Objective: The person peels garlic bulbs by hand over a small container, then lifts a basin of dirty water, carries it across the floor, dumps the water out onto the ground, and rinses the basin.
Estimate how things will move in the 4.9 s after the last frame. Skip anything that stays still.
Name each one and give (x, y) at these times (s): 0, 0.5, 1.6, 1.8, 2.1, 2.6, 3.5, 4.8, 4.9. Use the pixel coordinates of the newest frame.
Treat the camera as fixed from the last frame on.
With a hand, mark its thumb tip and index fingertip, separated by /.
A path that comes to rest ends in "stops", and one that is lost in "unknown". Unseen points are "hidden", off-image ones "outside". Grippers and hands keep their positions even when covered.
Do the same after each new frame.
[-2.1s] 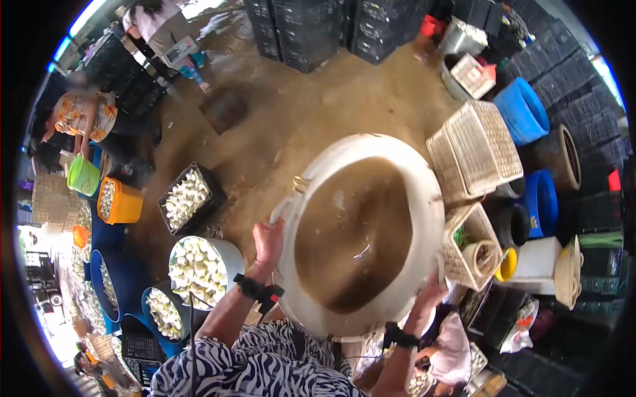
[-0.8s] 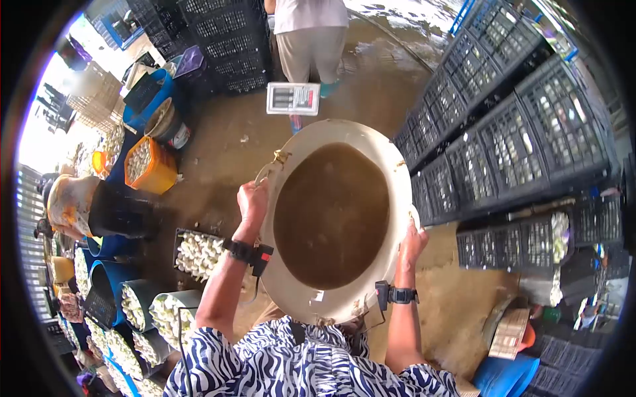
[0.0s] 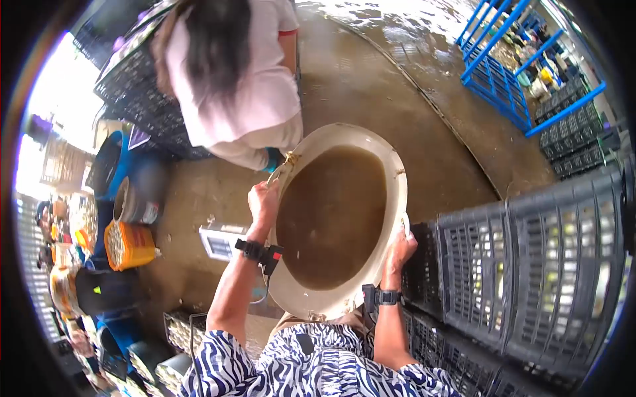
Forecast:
left hand: (278, 179)/(273, 189) (324, 103)/(316, 107) (349, 61)/(345, 67) (342, 56)/(340, 62) (328, 50)/(328, 55) (310, 45)/(309, 49) (299, 27)/(298, 32) outside outside
right hand: (404, 223)/(400, 223) (426, 143)/(425, 145) (438, 90)/(438, 94) (430, 85)/(430, 88) (417, 70)/(417, 77) (397, 50)/(395, 54) (369, 21)/(369, 25) outside outside

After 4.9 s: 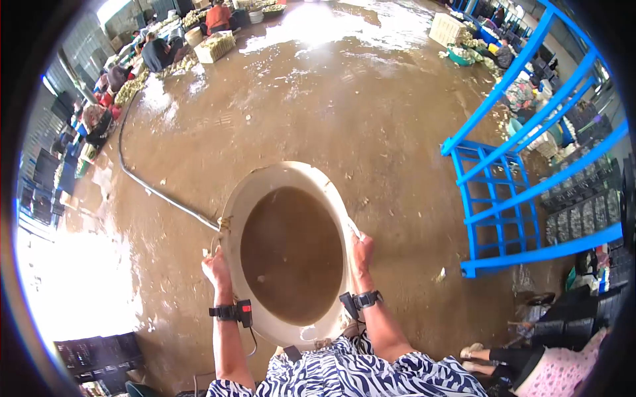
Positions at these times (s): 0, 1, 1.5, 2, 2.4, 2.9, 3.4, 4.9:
left hand: (219, 247)/(219, 264) (296, 96)/(291, 101) (317, 103)/(316, 108) (314, 74)/(314, 74) (274, 92)/(272, 95) (248, 236)/(248, 239) (370, 324)/(372, 324) outside
right hand: (352, 230)/(353, 233) (372, 109)/(371, 112) (376, 101)/(377, 105) (369, 85)/(365, 87) (356, 98)/(355, 100) (300, 130)/(304, 136) (265, 135)/(267, 137) outside

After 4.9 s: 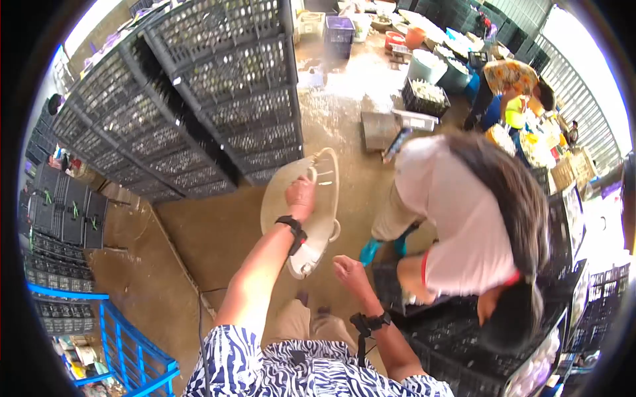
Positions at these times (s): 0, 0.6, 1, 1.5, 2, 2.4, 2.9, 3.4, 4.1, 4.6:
left hand: (305, 183)/(300, 181) (344, 61)/(341, 63) (339, 32)/(336, 34) (360, 15)/(357, 17) (368, 10)/(369, 11) (379, 7)/(379, 7) (385, 6)/(384, 6) (398, 4)/(395, 4) (424, 15)/(421, 15) (431, 19)/(430, 19)
right hand: (336, 267)/(334, 264) (397, 89)/(394, 90) (398, 52)/(395, 54) (402, 59)/(400, 59) (408, 35)/(407, 36) (409, 20)/(407, 22) (419, 14)/(417, 15) (440, 33)/(438, 33) (448, 45)/(446, 46) (448, 41)/(445, 40)

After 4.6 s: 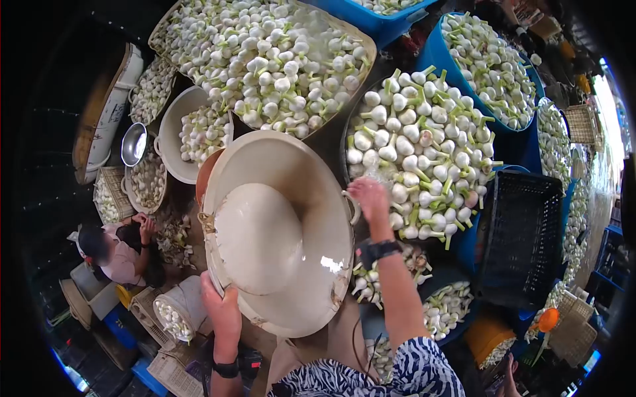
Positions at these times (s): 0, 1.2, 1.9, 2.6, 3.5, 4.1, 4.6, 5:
left hand: (229, 284)/(220, 270) (231, 279)/(220, 264) (247, 266)/(225, 256) (236, 278)/(225, 267) (258, 248)/(246, 237) (263, 244)/(245, 236) (235, 293)/(218, 277) (208, 339)/(199, 332)
right hand: (372, 177)/(358, 177) (337, 197)/(317, 197) (287, 233)/(281, 226) (367, 170)/(354, 167) (267, 243)/(255, 241) (376, 178)/(369, 179) (216, 238)/(215, 216) (285, 243)/(285, 233)

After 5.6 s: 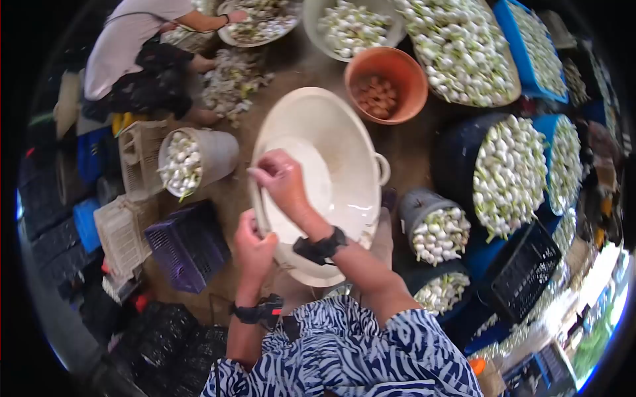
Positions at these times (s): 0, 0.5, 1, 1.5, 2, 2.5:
left hand: (270, 231)/(265, 212) (220, 236)/(208, 215) (207, 237)/(198, 222) (182, 271)/(174, 261) (187, 324)/(185, 319) (190, 301)/(192, 296)
right hand: (256, 169)/(261, 161) (337, 205)/(344, 204) (406, 192)/(409, 184) (352, 210)/(350, 205) (296, 189)/(297, 187) (299, 175)/(300, 177)

